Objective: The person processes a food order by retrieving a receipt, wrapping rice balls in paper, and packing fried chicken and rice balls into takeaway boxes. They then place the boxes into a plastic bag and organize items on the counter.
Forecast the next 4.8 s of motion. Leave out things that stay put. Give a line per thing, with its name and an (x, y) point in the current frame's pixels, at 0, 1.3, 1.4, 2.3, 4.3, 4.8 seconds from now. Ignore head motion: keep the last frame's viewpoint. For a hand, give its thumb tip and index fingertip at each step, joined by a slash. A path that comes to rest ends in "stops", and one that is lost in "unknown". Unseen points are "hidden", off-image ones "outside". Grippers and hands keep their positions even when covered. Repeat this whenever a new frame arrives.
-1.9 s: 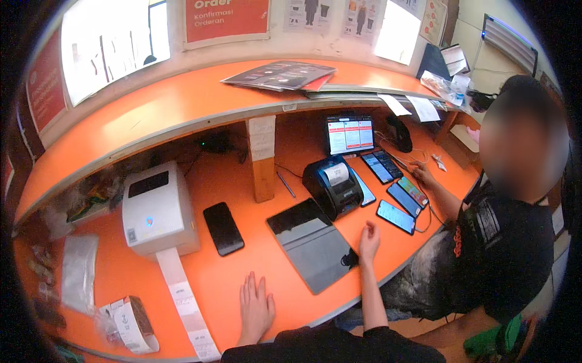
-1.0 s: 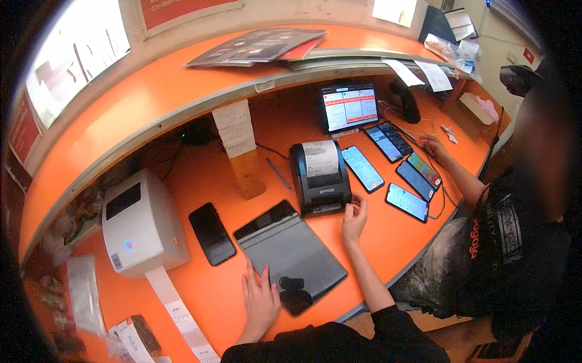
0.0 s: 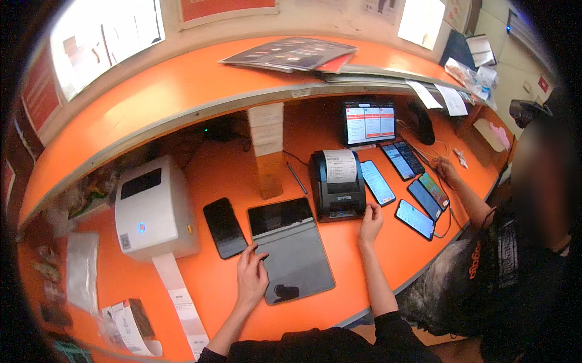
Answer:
white printed order receipt: (340, 166) (345, 197) (342, 196) (409, 244) (289, 232) (285, 231)
left hand: (260, 263)/(265, 256) (327, 201)/(327, 182) (329, 197)/(333, 180) (321, 176)/(327, 160) (255, 299)/(241, 220) (261, 296)/(239, 216)
right hand: (368, 206)/(366, 204) (345, 218)/(342, 173) (343, 228)/(339, 178) (379, 254)/(387, 252) (307, 158)/(302, 145) (304, 160)/(294, 148)

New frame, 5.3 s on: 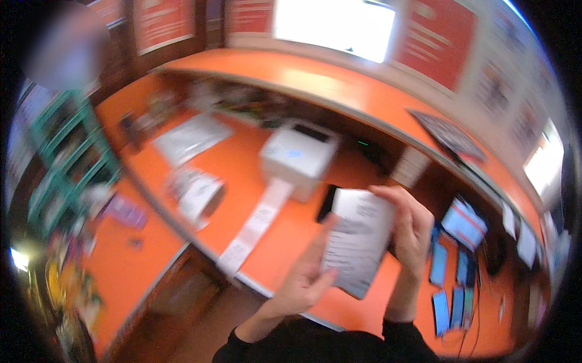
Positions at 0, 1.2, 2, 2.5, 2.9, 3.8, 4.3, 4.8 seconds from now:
right hand: (396, 203)/(376, 195) outside (109, 349)/(104, 340) (110, 347)/(104, 340) (108, 345)/(102, 339) (114, 351)/(110, 343) (110, 348)/(104, 338) (111, 347)/(102, 333)

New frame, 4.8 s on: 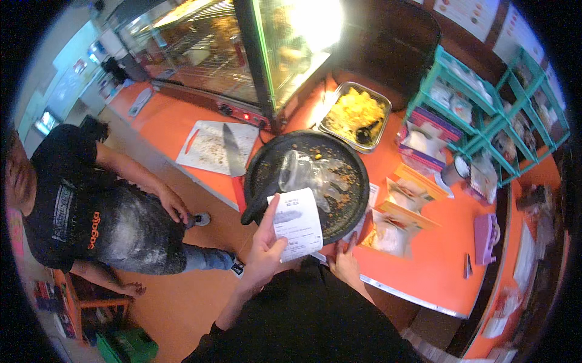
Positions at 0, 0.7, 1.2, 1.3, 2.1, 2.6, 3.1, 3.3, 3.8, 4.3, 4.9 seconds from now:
white printed order receipt: (296, 224) (294, 219) (303, 216) (306, 215) (311, 207) (287, 237) (255, 319) (239, 352) outside outside outside
left hand: (286, 242)/(277, 196) (285, 236)/(273, 190) (292, 228)/(286, 186) (293, 226)/(288, 183) (295, 215)/(298, 182) (275, 243)/(264, 212) (260, 335)/(256, 323) outside/(236, 361) outside outside outside
right hand: (329, 258)/(340, 237) (330, 256)/(346, 235) (333, 259)/(349, 235) (333, 259)/(349, 236) (352, 254)/(356, 241) (303, 250)/(299, 242) (254, 311)/(247, 301) (235, 345)/(228, 341) outside outside outside

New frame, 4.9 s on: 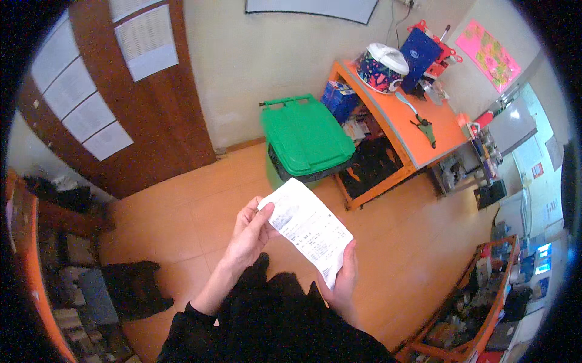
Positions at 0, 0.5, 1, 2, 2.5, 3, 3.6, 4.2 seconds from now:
white printed order receipt: (307, 226) (354, 137) (378, 188) hidden hidden hidden hidden hidden
green trash bin lid: (307, 135) (307, 135) (312, 128) (328, 96) (355, 131) hidden hidden hidden
left hand: (268, 203)/(274, 208) (337, 118)/(336, 122) (298, 171)/(301, 181) (288, 98)/(297, 106) (351, 229)/(363, 234) (446, 272)/(443, 277) (487, 277)/(485, 281) (501, 261)/(501, 262)
right hand: (356, 241)/(332, 222) (382, 152)/(364, 147) (379, 182)/(374, 184) (347, 221)/(342, 222) (335, 298)/(333, 289) (371, 311)/(367, 309) (440, 307)/(437, 308) (499, 279)/(500, 281)

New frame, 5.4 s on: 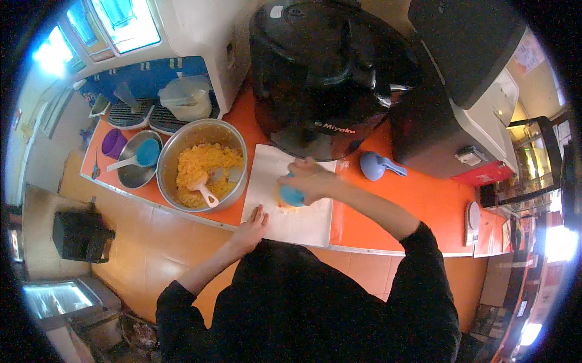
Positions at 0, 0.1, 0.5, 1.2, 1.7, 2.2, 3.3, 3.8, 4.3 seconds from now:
small teal rice mold cup: (293, 191) (309, 187) (375, 210) (385, 215) stops
left hand: (257, 229)/(265, 214) (256, 228)/(265, 215) (253, 226)/(261, 222) (258, 228)/(258, 223) (256, 239)/(255, 227) (254, 222)/(255, 221) (262, 221)/(262, 215) (255, 212)/(254, 205) (256, 226)/(258, 217)
right hand: (307, 201)/(281, 184) (321, 205)/(300, 171) (365, 224)/(388, 199) (281, 236)/(281, 226) (281, 231)/(282, 228) (285, 236)/(289, 229) (293, 222)/(295, 217) (334, 223)/(335, 219) (325, 243)/(324, 236)

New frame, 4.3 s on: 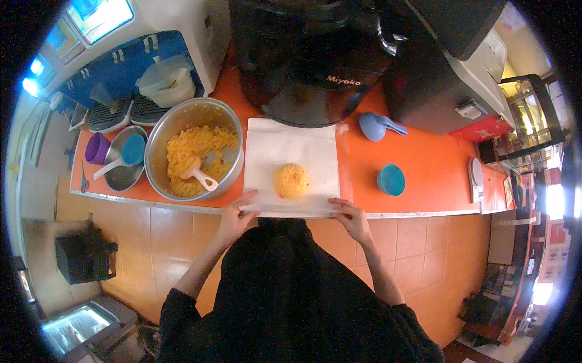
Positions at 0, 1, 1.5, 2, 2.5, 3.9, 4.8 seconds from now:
white wrapping paper sheet: (291, 179) (292, 181) (293, 178) (293, 189) stops
left hand: (257, 210)/(258, 200) (296, 217)/(295, 193) (287, 167)/(295, 155) (286, 204)/(290, 179) (288, 197)/(285, 189) (270, 189)/(272, 184) (275, 200)/(275, 181)
right hand: (332, 218)/(330, 211) (328, 153)/(330, 147) (338, 179)/(337, 173) (297, 208)/(299, 198) (304, 185)/(307, 178) (315, 206)/(311, 184) (311, 196)/(308, 181)

